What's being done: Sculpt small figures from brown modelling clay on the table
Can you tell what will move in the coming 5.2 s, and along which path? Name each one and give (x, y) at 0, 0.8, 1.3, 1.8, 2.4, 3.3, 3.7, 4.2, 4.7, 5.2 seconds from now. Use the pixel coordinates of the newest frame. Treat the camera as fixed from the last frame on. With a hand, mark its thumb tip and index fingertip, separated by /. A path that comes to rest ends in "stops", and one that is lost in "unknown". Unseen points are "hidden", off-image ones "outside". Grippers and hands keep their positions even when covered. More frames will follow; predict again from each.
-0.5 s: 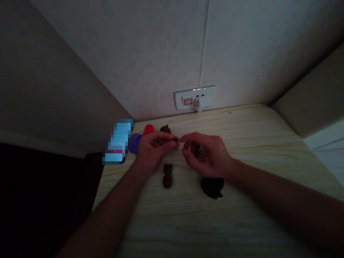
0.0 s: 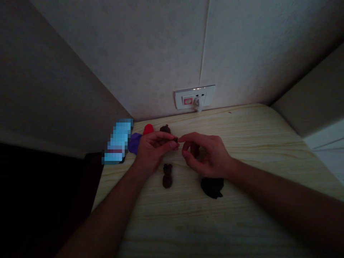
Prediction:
right hand: (185, 154)/(179, 145) (185, 154)/(179, 145) (185, 154)/(178, 144) (185, 155)/(178, 144) (186, 154)/(179, 143) (186, 155)/(178, 143) (186, 155)/(177, 143) (186, 155)/(178, 144) (187, 157)/(179, 144) (182, 148)/(181, 144)

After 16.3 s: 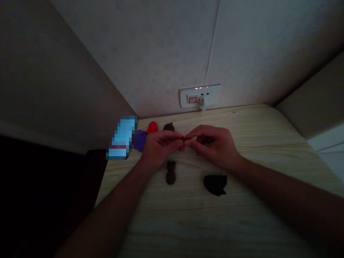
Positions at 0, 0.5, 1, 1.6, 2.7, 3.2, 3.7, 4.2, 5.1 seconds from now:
brown clay bear figure: (171, 173) (171, 173) (171, 173) (171, 173) (171, 173) (171, 173) (171, 173) (171, 171) (170, 136)
left hand: (185, 143)/(183, 137) (182, 140)/(182, 136) (183, 141)/(181, 137) (184, 142)/(183, 136) (182, 139)/(180, 138) (162, 127)/(167, 128) (162, 165)/(149, 169) (172, 176)/(167, 177) (181, 144)/(172, 136)

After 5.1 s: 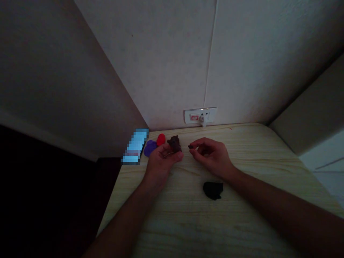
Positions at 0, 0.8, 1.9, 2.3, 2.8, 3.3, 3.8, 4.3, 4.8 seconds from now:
small brown clay piece: (191, 146) (186, 156) (186, 157) (186, 158) (186, 160) (186, 160) (186, 162) stops
brown clay bear figure: (175, 146) (176, 150) (177, 153) (177, 152) (179, 153) (179, 153) (181, 154) stops
left hand: (184, 152)/(177, 146) (182, 156)/(178, 148) (183, 160)/(178, 150) (182, 158)/(180, 151) (181, 158)/(182, 152) (181, 155)/(184, 151) (182, 157)/(185, 153) (182, 156)/(186, 154) (183, 158)/(187, 157)
right hand: (190, 151)/(190, 147) (186, 161)/(185, 157) (186, 162)/(186, 158) (187, 163)/(185, 156) (188, 164)/(186, 159) (188, 164)/(187, 158) (187, 165)/(186, 162) stops

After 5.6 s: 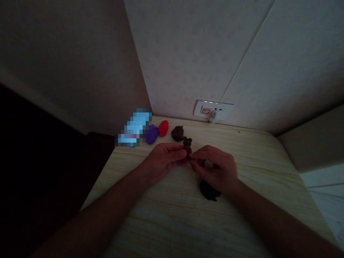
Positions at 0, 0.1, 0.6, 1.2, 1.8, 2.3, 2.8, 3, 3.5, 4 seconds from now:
left hand: (190, 153)/(191, 150) (189, 153)/(189, 150) (189, 153)/(191, 149) (189, 153)/(190, 149) (188, 156)/(187, 146) (188, 155)/(187, 145) (187, 155)/(186, 146) (188, 154)/(187, 147) (188, 156)/(186, 146) (186, 150)/(185, 144)

